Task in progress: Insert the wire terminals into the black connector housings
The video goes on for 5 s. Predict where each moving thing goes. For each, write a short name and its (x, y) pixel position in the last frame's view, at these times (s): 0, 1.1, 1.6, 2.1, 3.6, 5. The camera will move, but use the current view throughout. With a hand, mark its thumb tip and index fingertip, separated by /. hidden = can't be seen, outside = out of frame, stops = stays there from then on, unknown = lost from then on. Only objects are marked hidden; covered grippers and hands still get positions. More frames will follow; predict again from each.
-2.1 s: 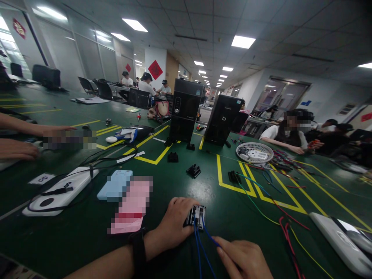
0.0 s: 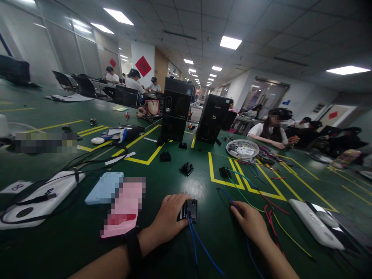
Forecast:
black connector housing: (186, 169) (186, 169) (186, 169) (186, 169) (187, 168) (194, 170)
blue wire: (237, 215) (224, 178) (216, 199) (216, 200) (213, 201) hidden
right hand: (232, 206)/(229, 204) (214, 168)/(213, 173) (193, 168)/(195, 170) (192, 167)/(194, 168) (190, 169)/(193, 165) (198, 168)/(200, 166)

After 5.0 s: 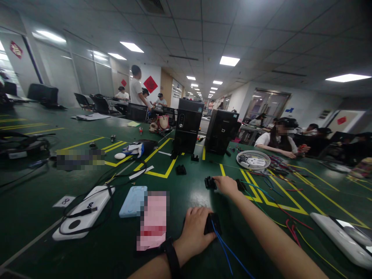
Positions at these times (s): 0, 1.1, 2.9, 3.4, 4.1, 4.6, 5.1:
black connector housing: (210, 183) (226, 184) stops
blue wire: (224, 249) (226, 249) (221, 240) (242, 230) (275, 214) (255, 196) (236, 188)
right hand: (214, 181)/(215, 179) (221, 239)/(217, 233) (226, 240)/(225, 254) unknown

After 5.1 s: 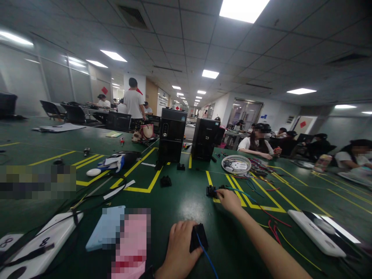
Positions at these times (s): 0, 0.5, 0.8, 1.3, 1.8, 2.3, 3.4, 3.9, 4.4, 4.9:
blue wire: (221, 195) (221, 194) (219, 192) hidden hidden hidden hidden hidden (245, 195) (245, 195)
right hand: (216, 194)/(218, 192) (215, 194)/(217, 192) (214, 195)/(215, 190) (214, 192)/(215, 189) (214, 190)/(215, 189) (214, 191)/(215, 188) (215, 190)/(217, 191) (217, 196)/(216, 195) (210, 258)/(210, 268) (206, 275)/outside

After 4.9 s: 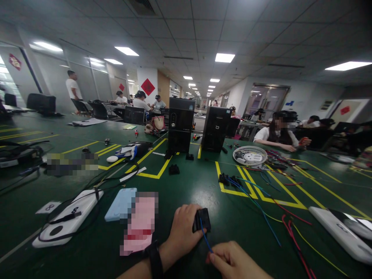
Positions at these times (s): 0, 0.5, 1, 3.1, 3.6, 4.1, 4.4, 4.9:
blue wire: (208, 244) (209, 244) (211, 239) hidden hidden hidden (257, 223) (252, 206)
left hand: (203, 229)/(203, 212) (204, 229)/(205, 213) (205, 229)/(205, 213) (208, 234)/(205, 213) (209, 235)/(206, 213) (206, 232)/(204, 213) (203, 228)/(202, 208) (203, 225)/(202, 207)
right hand: (206, 256)/(217, 276) (210, 253)/(212, 272) (212, 248)/(213, 267) unknown

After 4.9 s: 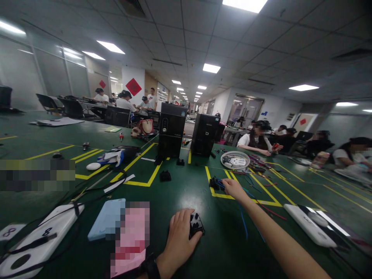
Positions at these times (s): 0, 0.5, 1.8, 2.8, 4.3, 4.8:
black connector housing: (196, 225) (196, 225) (196, 225) (194, 224) (189, 182) (189, 182)
blue wire: (239, 208) (239, 208) (233, 205) (226, 189) hidden hidden
left hand: (197, 232)/(196, 213) (197, 230)/(196, 213) (196, 230)/(195, 214) (196, 231)/(195, 214) (195, 226)/(188, 202) (193, 224)/(189, 203)
right hand: (219, 181)/(220, 185) (216, 183)/(219, 184) (213, 182)/(214, 182) (213, 180)/(215, 179) (209, 176)/(210, 170) (239, 179)/(240, 181)

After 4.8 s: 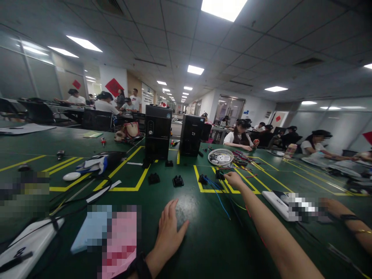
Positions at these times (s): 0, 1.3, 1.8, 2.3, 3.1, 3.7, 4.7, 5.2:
black connector housing: (220, 175) (196, 203) (186, 224) stops
blue wire: hidden (221, 230) (211, 244) (199, 233) (198, 224) (198, 226) (193, 233) (219, 205)
short green wire: hidden (213, 221) (202, 240) (191, 234) (201, 243) stops
long green wire: hidden (197, 255) (200, 266) stops
left hand: (182, 220)/(177, 201) (191, 231)/(183, 201) (185, 231)/(187, 211) (186, 232)/(189, 218) (189, 232)/(189, 218) (188, 233)/(188, 218) stops
right hand: (223, 174)/(224, 175) (207, 207)/(209, 212) (194, 234)/(194, 231) (195, 240)/(194, 238) (201, 226)/(200, 238) (203, 228)/(197, 229) (200, 239)/(192, 241) (221, 214)/(218, 206)

